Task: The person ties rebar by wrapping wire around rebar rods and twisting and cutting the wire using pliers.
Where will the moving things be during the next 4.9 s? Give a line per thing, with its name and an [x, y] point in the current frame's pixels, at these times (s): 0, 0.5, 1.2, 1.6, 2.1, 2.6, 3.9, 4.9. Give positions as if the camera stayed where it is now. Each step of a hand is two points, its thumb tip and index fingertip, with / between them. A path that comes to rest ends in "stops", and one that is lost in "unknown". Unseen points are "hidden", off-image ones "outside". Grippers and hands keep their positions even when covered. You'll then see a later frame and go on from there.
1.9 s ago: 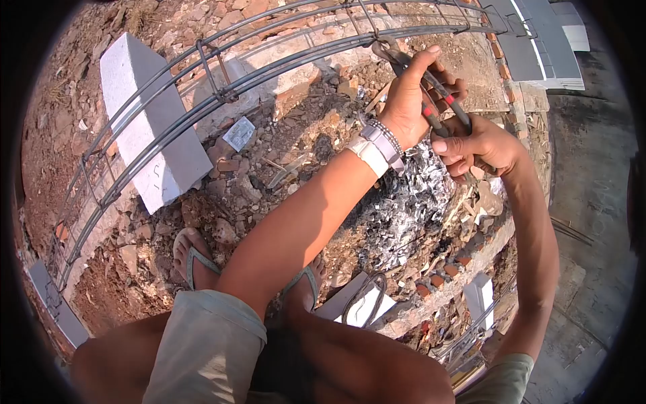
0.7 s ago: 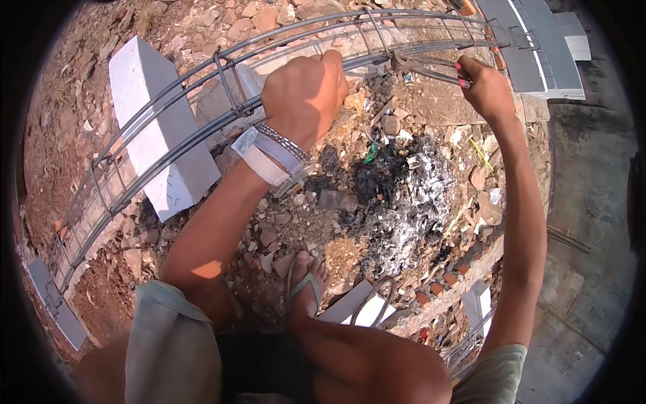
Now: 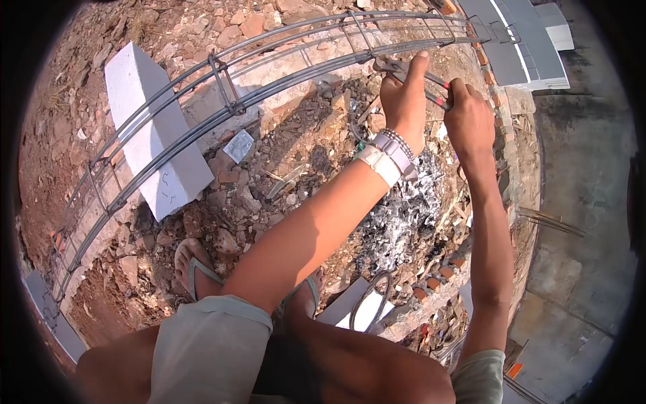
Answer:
pliers with red and black handles: [419, 82] [413, 125] [404, 109] [391, 131] [402, 122] [400, 108] [383, 116] [355, 129]
left hand: [416, 56]/[414, 76] [406, 66]/[393, 86] [415, 69]/[416, 87] [415, 89]/[404, 97] [400, 64]/[386, 89] [394, 99]/[410, 110] [397, 107]/[410, 118] [400, 121]/[408, 126]
right hand: [456, 95]/[456, 95] [443, 143]/[402, 160] [415, 154]/[428, 138] [399, 174]/[387, 154] [453, 173]/[461, 149] [423, 146]/[432, 148] [371, 166]/[388, 163] [370, 172]/[363, 154]

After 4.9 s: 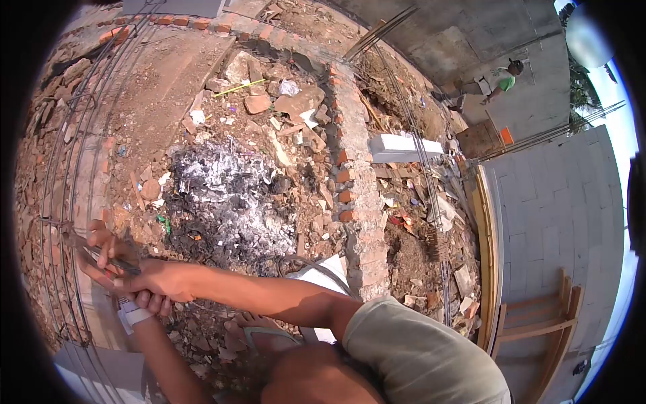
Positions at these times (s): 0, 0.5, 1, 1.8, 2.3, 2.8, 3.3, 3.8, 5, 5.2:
pliers with red and black handles: [111, 262] [153, 229] [178, 283] [165, 286] stops
thin piece of tie wire: hidden hidden hidden [202, 352] [186, 332] [60, 220] [66, 207] [49, 220] [47, 206] [46, 211]
left hand: [94, 247]/[102, 234] [111, 224]/[128, 221] [158, 286]/[161, 294] [126, 306]/[142, 290] [118, 305]/[135, 298] unknown
right hand: [127, 288]/[124, 273] [161, 273]/[167, 261] [191, 317]/[187, 311] [221, 328]/[229, 329] [221, 330]/[245, 341] [88, 220]/[87, 209] [64, 210]/[65, 204] [61, 224]/[62, 221] [64, 202]/[63, 197] [66, 210]/[65, 207]

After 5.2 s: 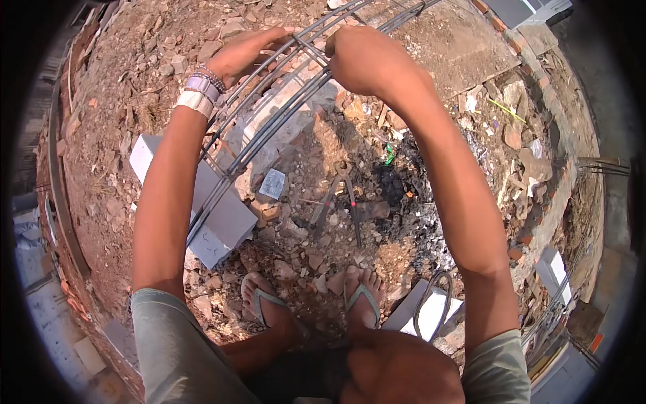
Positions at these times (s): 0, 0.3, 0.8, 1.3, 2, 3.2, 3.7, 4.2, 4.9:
thin piece of tie wire: [317, 39] [308, 43] [314, 47] [309, 47] [308, 47] [298, 30] hidden hidden [295, 35]
left hand: [290, 31]/[291, 41] [290, 40]/[286, 41] [302, 46]/[296, 43] [298, 58]/[284, 50] [287, 56]/[276, 61] [291, 37]/[283, 36] unknown
right hand: [351, 63]/[346, 59] [350, 63]/[337, 55] [349, 68]/[344, 67] [350, 68]/[343, 67] [348, 66]/[343, 65] [314, 11]/[305, 8] unknown

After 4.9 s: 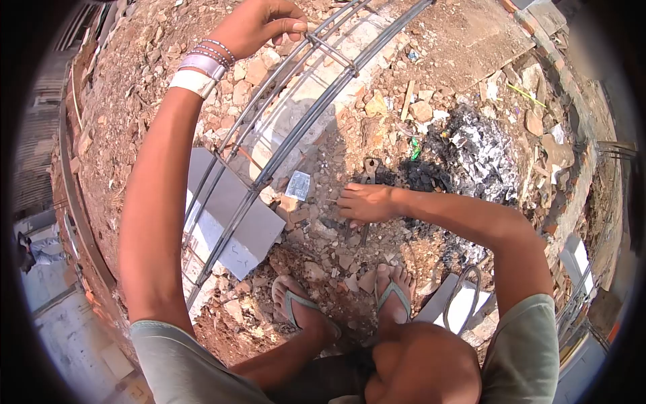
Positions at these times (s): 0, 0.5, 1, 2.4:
pliers with red and black handles: [368, 184] [367, 189] [417, 59] outside
left hand: [303, 25]/[300, 24] [295, 20]/[286, 26] [293, 26]/[287, 26] [260, 1]/outside
right hand: [364, 233]/[340, 217] [362, 226]/[343, 221] outside outside

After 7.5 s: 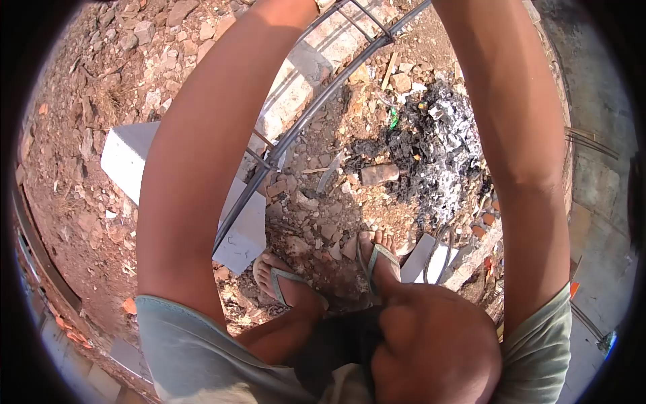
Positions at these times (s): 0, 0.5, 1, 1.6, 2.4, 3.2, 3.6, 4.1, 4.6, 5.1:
pliers with red and black handles: hidden hidden [433, 8] [439, 189] hidden [333, 158] stops
thin piece of tie wire: hidden hidden hidden hidden [548, 374] [508, 13] [481, 2] outside outside outside

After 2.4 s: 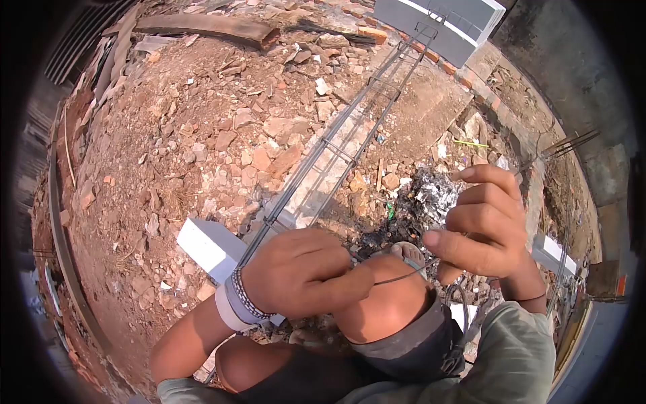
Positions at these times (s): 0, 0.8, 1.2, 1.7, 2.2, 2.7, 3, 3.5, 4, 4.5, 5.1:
thin piece of tie wire: [401, 276] [431, 96] [418, 95] [409, 96] [403, 99] [405, 94] [403, 94] [441, 118] [404, 92] [405, 89] [438, 123]
left hand: [347, 282]/[359, 268] [393, 96]/[381, 95] [402, 80]/[393, 77] [408, 84]/[395, 86] [407, 105]/[397, 109] [412, 98]/[397, 98] [405, 99]/[390, 99] [404, 102]/[391, 96] [399, 99]/[400, 93] [396, 101]/[391, 110] [386, 92]/[380, 94]
right hand: [425, 272]/[420, 235] [454, 119]/[452, 120] [432, 109]/[430, 112] [410, 104]/[408, 105] [403, 101]/[403, 106] [406, 102]/[403, 105] [407, 98]/[403, 99] [405, 99]/[402, 102] [407, 96]/[404, 103] [414, 91]/[409, 91] [413, 106]/[402, 97]

